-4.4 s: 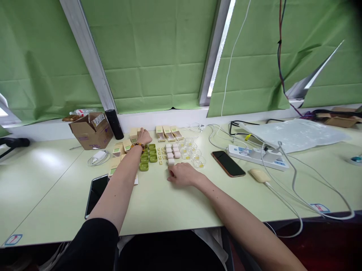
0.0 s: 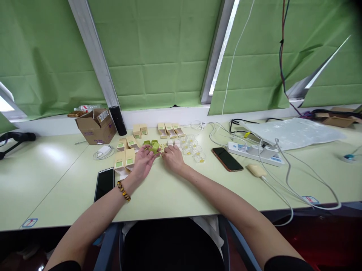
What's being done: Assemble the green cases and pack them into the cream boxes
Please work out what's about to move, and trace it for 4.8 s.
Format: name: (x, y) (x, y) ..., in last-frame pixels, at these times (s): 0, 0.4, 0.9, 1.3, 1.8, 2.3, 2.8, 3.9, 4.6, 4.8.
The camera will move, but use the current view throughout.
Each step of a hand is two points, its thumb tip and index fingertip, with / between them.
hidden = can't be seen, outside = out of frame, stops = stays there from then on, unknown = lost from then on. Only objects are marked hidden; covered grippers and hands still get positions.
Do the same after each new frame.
green case shell: (154, 148) (155, 151) (159, 154) (160, 154) (162, 155) stops
small gold ring clip: (162, 151) (166, 150) (173, 148) (174, 149) (170, 153) (166, 156) (166, 157) (167, 158) (165, 157) (164, 157)
left hand: (154, 152)/(149, 146) (158, 155)/(151, 144) (160, 160)/(158, 148) (162, 160)/(158, 148) (163, 161)/(161, 149) (164, 162)/(162, 149) (166, 165)/(162, 152) (167, 165)/(158, 151) stops
right hand: (165, 155)/(164, 157) (170, 149)/(171, 150) (175, 147)/(177, 147) (176, 148)/(176, 146) (173, 152)/(174, 151) (170, 157)/(165, 155) (169, 159)/(163, 158) (169, 159)/(162, 156) (166, 163)/(164, 149) (163, 164)/(163, 153)

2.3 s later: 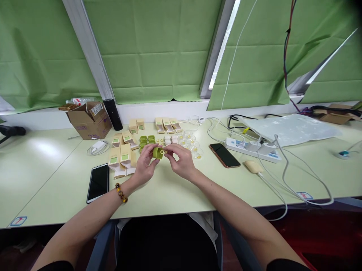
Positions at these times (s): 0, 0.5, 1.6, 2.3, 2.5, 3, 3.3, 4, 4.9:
green case shell: (158, 153) (159, 154) (159, 153) (159, 153) (159, 154) (162, 151) (161, 154) (165, 147) (160, 152)
left hand: (160, 159)/(159, 145) (162, 161)/(159, 148) (163, 161)/(154, 147) (162, 160)/(152, 147) (162, 160)/(153, 147) (155, 153)/(155, 155) (155, 152)/(156, 156) (149, 148)/(152, 148) (160, 157)/(158, 146)
right hand: (167, 153)/(161, 151) (165, 155)/(159, 154) (165, 155)/(158, 152) (163, 159)/(160, 145) (160, 160)/(159, 149) (161, 159)/(164, 147) (159, 162)/(161, 149) (164, 155)/(166, 144) (165, 157)/(161, 152)

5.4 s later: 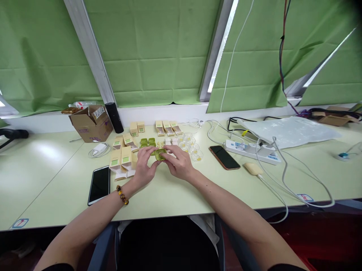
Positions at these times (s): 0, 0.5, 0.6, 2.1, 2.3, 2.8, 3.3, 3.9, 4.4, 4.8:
green case shell: (159, 154) (159, 154) (160, 154) (161, 152) (168, 148) (168, 154) (161, 158) (151, 149) stops
white rounded insert: hidden hidden hidden hidden hidden hidden hidden (170, 155) (169, 154) (170, 148)
left hand: (159, 159)/(158, 149) (159, 159)/(158, 149) (159, 159)/(158, 149) (159, 159)/(156, 145) (154, 156)/(151, 144) (157, 160)/(156, 149) (162, 161)/(159, 151) (147, 150)/(151, 149) (147, 150)/(151, 147) (145, 149)/(149, 150)
right hand: (165, 158)/(160, 156) (164, 158)/(158, 156) (164, 158)/(158, 155) (162, 158)/(164, 143) (170, 154)/(167, 143) (167, 162)/(168, 148) (163, 161)/(161, 151) (176, 148)/(173, 145) (171, 158)/(170, 152) (173, 149)/(170, 146)

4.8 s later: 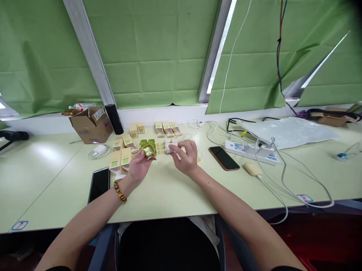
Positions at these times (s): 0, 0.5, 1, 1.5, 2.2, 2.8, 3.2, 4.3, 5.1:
green case shell: (149, 151) (149, 151) (150, 152) (151, 151) (156, 153) (156, 155) (156, 154) (158, 156) (156, 154)
white rounded insert: (169, 149) (173, 151) (174, 143) (171, 147) (166, 150) (165, 151) (165, 152) (164, 155) (161, 154)
left hand: (145, 150)/(148, 151) (146, 151)/(149, 151) (146, 152)/(150, 151) (147, 152)/(151, 153) (160, 160)/(155, 148) (159, 161)/(155, 149) (158, 160)/(156, 148) (160, 162)/(160, 150) (160, 159)/(159, 150)
right hand: (172, 150)/(169, 147) (174, 156)/(177, 149) (179, 142)/(173, 145) (169, 150)/(172, 144) (165, 155)/(168, 147) (164, 156)/(164, 147) (164, 155)/(162, 151) (161, 157)/(159, 156) (159, 159)/(162, 161)

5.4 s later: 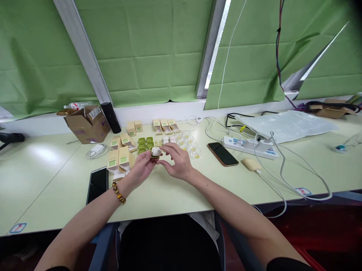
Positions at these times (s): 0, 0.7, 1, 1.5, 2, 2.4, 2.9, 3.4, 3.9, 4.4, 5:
green case shell: (154, 156) (156, 158) (155, 156) (154, 156) (154, 156) (152, 158) (151, 152) (149, 154) (147, 151) stops
white rounded insert: (156, 151) (159, 155) (159, 157) (158, 158) (157, 159) (155, 159) (152, 156) (151, 152) stops
clear plastic cover: hidden hidden hidden hidden hidden hidden hidden (194, 154) (192, 152) (172, 153) (169, 152)
left hand: (152, 151)/(156, 153) (156, 155)/(157, 159) (158, 156)/(158, 159) (158, 156)/(160, 155) (157, 157)/(161, 153) (160, 160)/(161, 152) (156, 155)/(156, 153) (148, 150)/(151, 149) (145, 149)/(147, 146) stops
right hand: (158, 160)/(159, 150) (159, 159)/(157, 152) (160, 160)/(157, 153) (160, 161)/(157, 155) (160, 161)/(157, 156) (159, 162)/(154, 154) (157, 163)/(154, 150) (163, 160)/(162, 151) (200, 153)/(195, 150) (175, 152)/(176, 153) (169, 147)/(178, 149)

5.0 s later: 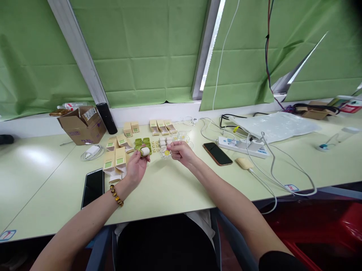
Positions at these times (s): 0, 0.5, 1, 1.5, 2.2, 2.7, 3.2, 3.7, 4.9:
green case shell: (143, 153) (144, 153) (144, 153) (145, 153) (140, 148) (144, 149) (150, 151) (151, 153) (162, 143)
small gold ring clip: hidden hidden hidden hidden hidden (137, 150) (144, 150) (146, 151) hidden
white rounded insert: (145, 151) (146, 151) (146, 152) (146, 152) (144, 149) hidden hidden hidden (162, 147)
clear plastic cover: (166, 152) (165, 150) (166, 140) (169, 146) (162, 144) (161, 149) (160, 153) (159, 154) (162, 148)
left hand: (142, 150)/(143, 149) (142, 150)/(144, 148) (142, 150)/(145, 149) (142, 151)/(145, 150) (142, 150)/(140, 143) (147, 152)/(138, 141) (153, 157)/(144, 144) stops
right hand: (166, 147)/(174, 149) (166, 145)/(173, 149) (174, 141)/(171, 143) (170, 149)/(169, 151) (164, 146)/(165, 146) (161, 156)/(162, 144) (157, 160)/(156, 149) (157, 160)/(155, 150) (166, 145)/(165, 139)

